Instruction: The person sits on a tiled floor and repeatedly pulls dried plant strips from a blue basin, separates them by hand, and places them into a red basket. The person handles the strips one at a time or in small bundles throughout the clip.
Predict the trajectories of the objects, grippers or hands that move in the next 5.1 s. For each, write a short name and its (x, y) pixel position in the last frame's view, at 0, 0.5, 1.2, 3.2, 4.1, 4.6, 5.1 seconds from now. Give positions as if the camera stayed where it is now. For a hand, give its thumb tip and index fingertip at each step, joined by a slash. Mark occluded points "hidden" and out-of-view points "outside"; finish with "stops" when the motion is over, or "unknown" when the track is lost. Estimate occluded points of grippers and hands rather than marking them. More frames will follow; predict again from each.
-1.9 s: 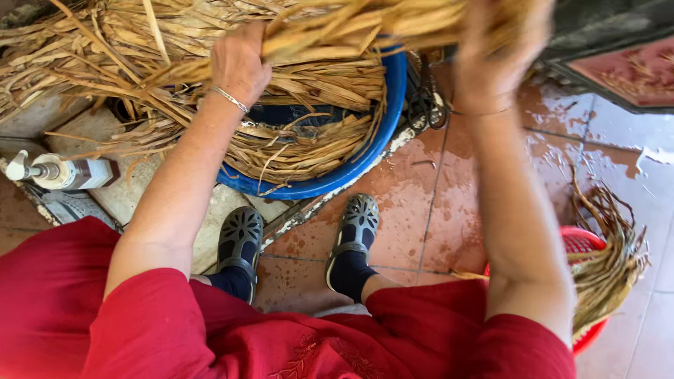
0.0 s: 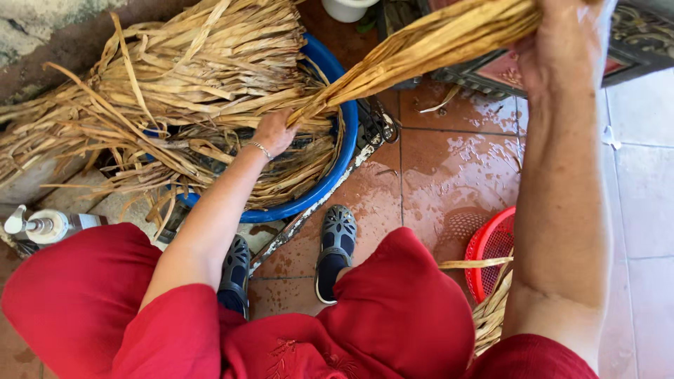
thick bundle of dried plant strips: (421, 51) (460, 116) (452, 145) (554, 190) (557, 280) stops
left hand: (304, 123)/(296, 121) (323, 120)/(322, 119) (333, 68)/(333, 61) (296, 147)/(297, 136) (271, 143)/(274, 136) (266, 143)/(270, 134) (263, 152)/(264, 142)
right hand: outside (593, 97)/(572, 100) (562, 133)/(549, 136) outside (511, 340)/(512, 323) (499, 346)/(497, 317) (425, 273)/(430, 270)

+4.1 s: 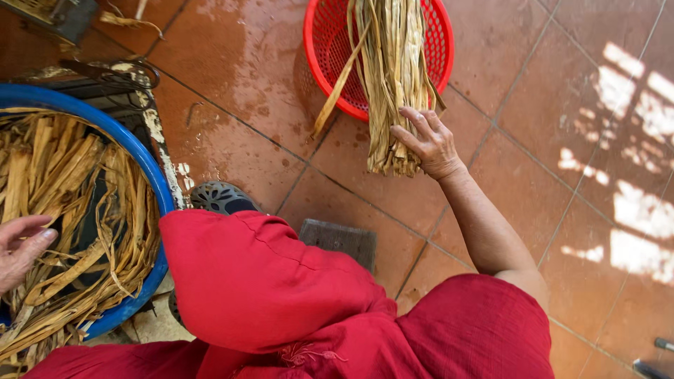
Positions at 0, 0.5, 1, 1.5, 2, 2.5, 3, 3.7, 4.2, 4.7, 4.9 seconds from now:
single long dried plant strip: (341, 82) (341, 82) (349, 84) (395, 22) outside stops
thin bunch of dried plant strips: hidden hidden hidden hidden hidden (130, 174) (139, 151) (209, 109) (222, 94) (242, 104) (214, 104)
left hand: (56, 231)/(52, 217) (49, 240)/(44, 223) (58, 252)/(51, 238) (68, 259)/(60, 246) (115, 230)/(114, 232) (146, 180)/(146, 183) (158, 148)/(162, 145) (213, 126)/(219, 140) (209, 152)/(209, 159) (189, 210)/(192, 217) (146, 222)/(152, 225)
right hand: (409, 136)/(396, 126) (408, 148)/(386, 128) (315, 149)/(317, 141) (427, 130)/(422, 121) (309, 108)/(308, 107) (192, 156)/(194, 154) (143, 135)/(131, 140) (209, 45)/(205, 48) outside outside outside

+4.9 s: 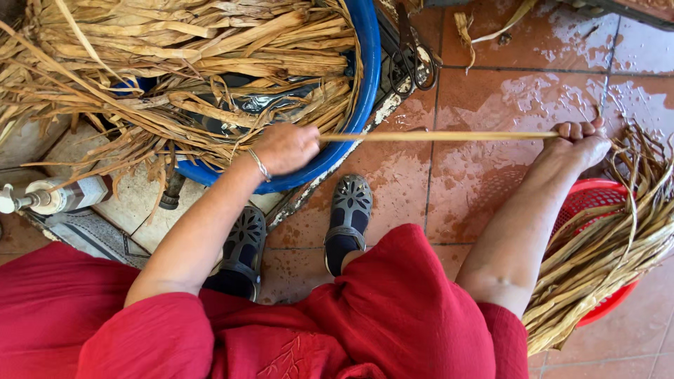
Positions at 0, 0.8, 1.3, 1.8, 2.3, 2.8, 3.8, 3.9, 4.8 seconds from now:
thin bunch of dried plant strips: (432, 136) (510, 73) (388, 93) (409, 91) (385, 124) (390, 132) (406, 142) (407, 129) (435, 91)
left hand: (313, 143)/(309, 146) (291, 124)/(289, 125) (366, 114)/(368, 128) (408, 100)/(407, 94) (379, 127)/(368, 143) (356, 148)/(347, 154) (294, 130)/(290, 120) (285, 122)/(281, 108) (288, 118)/(277, 111)
right hand: (602, 127)/(603, 118) (642, 146)/(650, 112) (414, 77)/(406, 66) (422, 91)/(410, 86) (409, 100)/(404, 101) (453, 107)/(447, 103) (523, 153)/(521, 145) (527, 149)/(524, 140) (535, 120)/(528, 104)

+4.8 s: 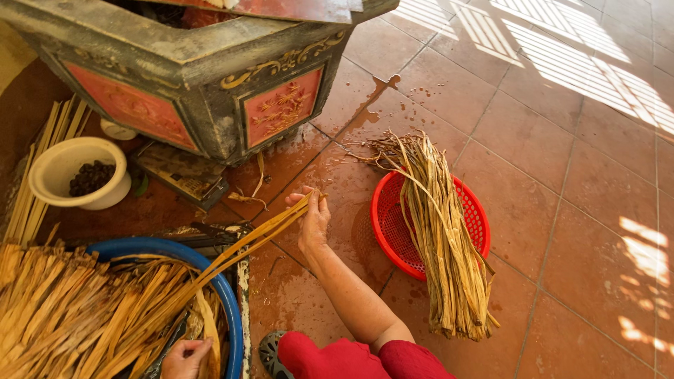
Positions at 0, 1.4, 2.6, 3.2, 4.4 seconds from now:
thin bunch of dried plant strips: (253, 240) (233, 247) (265, 251) (277, 253) (316, 186)
left hand: (210, 342)/(200, 346) (233, 251)/(237, 258) (263, 261)/(267, 273) (279, 278)/(278, 285) (204, 347)/(203, 348)
right hand: (315, 192)/(305, 189) (232, 237)/(221, 239) (267, 231)/(262, 234) (298, 207)/(292, 205) (383, 128)/(373, 120)

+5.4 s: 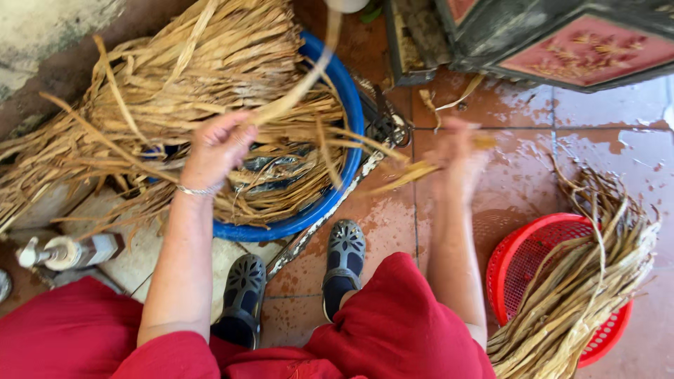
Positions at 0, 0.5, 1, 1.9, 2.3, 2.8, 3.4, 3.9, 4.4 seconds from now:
thin bunch of dried plant strips: (413, 174) (411, 157) (423, 162) (376, 190) (397, 180) (396, 187) (413, 182) (461, 230) (462, 240)
single wide dried plant strip: (282, 103) (359, 140) (372, 147) (328, 122) (369, 148) (393, 157) (312, 98) hidden hidden
left hand: (255, 133)/(257, 121) (307, 161)/(311, 166) (316, 165)/(317, 171) (310, 109)/(311, 106) (354, 156)/(348, 162) (397, 155)/(393, 167) (277, 107)/(277, 108) (277, 93)/(281, 95) (358, 124)/(356, 134)
right hand: (467, 123)/(450, 124) (468, 126)/(462, 112) (481, 129)/(478, 122) (373, 164)/(376, 145) (427, 141)/(421, 143) (414, 148)/(411, 148) (460, 136)/(447, 133) (600, 178)/(560, 174) (578, 198)/(536, 192)

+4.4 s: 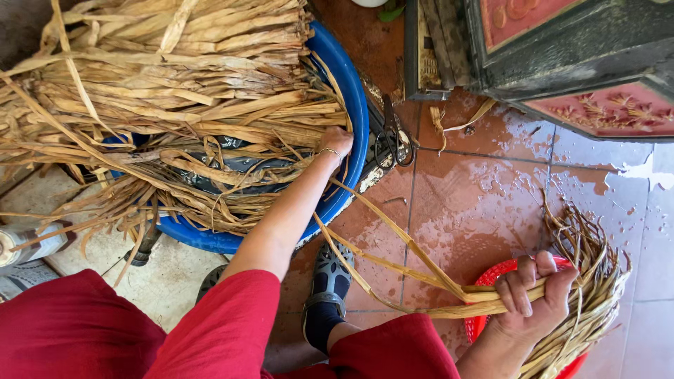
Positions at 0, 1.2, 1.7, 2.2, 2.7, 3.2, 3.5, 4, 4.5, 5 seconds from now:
thin bunch of dried plant strips: (458, 295) (462, 268) (520, 220) (426, 238) (391, 204) (386, 209) (391, 193) (411, 186) (437, 195) (518, 175)
left hand: (353, 133)/(349, 141) (90, 56)/(75, 9) (265, 165)/(268, 153) (261, 118)/(260, 124) (328, 206)/(325, 208) (381, 179)/(377, 178) (382, 186)/(378, 201) (380, 202)/(374, 216) (341, 225)/(332, 231) (254, 191)/(260, 187)
right hand: (579, 275)/(543, 265) (584, 255)/(547, 242) (645, 266)/(612, 270) (467, 193)/(448, 194) (429, 156)/(418, 144) (391, 172)/(391, 170) (416, 164)/(406, 167) (463, 152)/(451, 149) (532, 165)/(526, 169) (646, 213)/(631, 208)

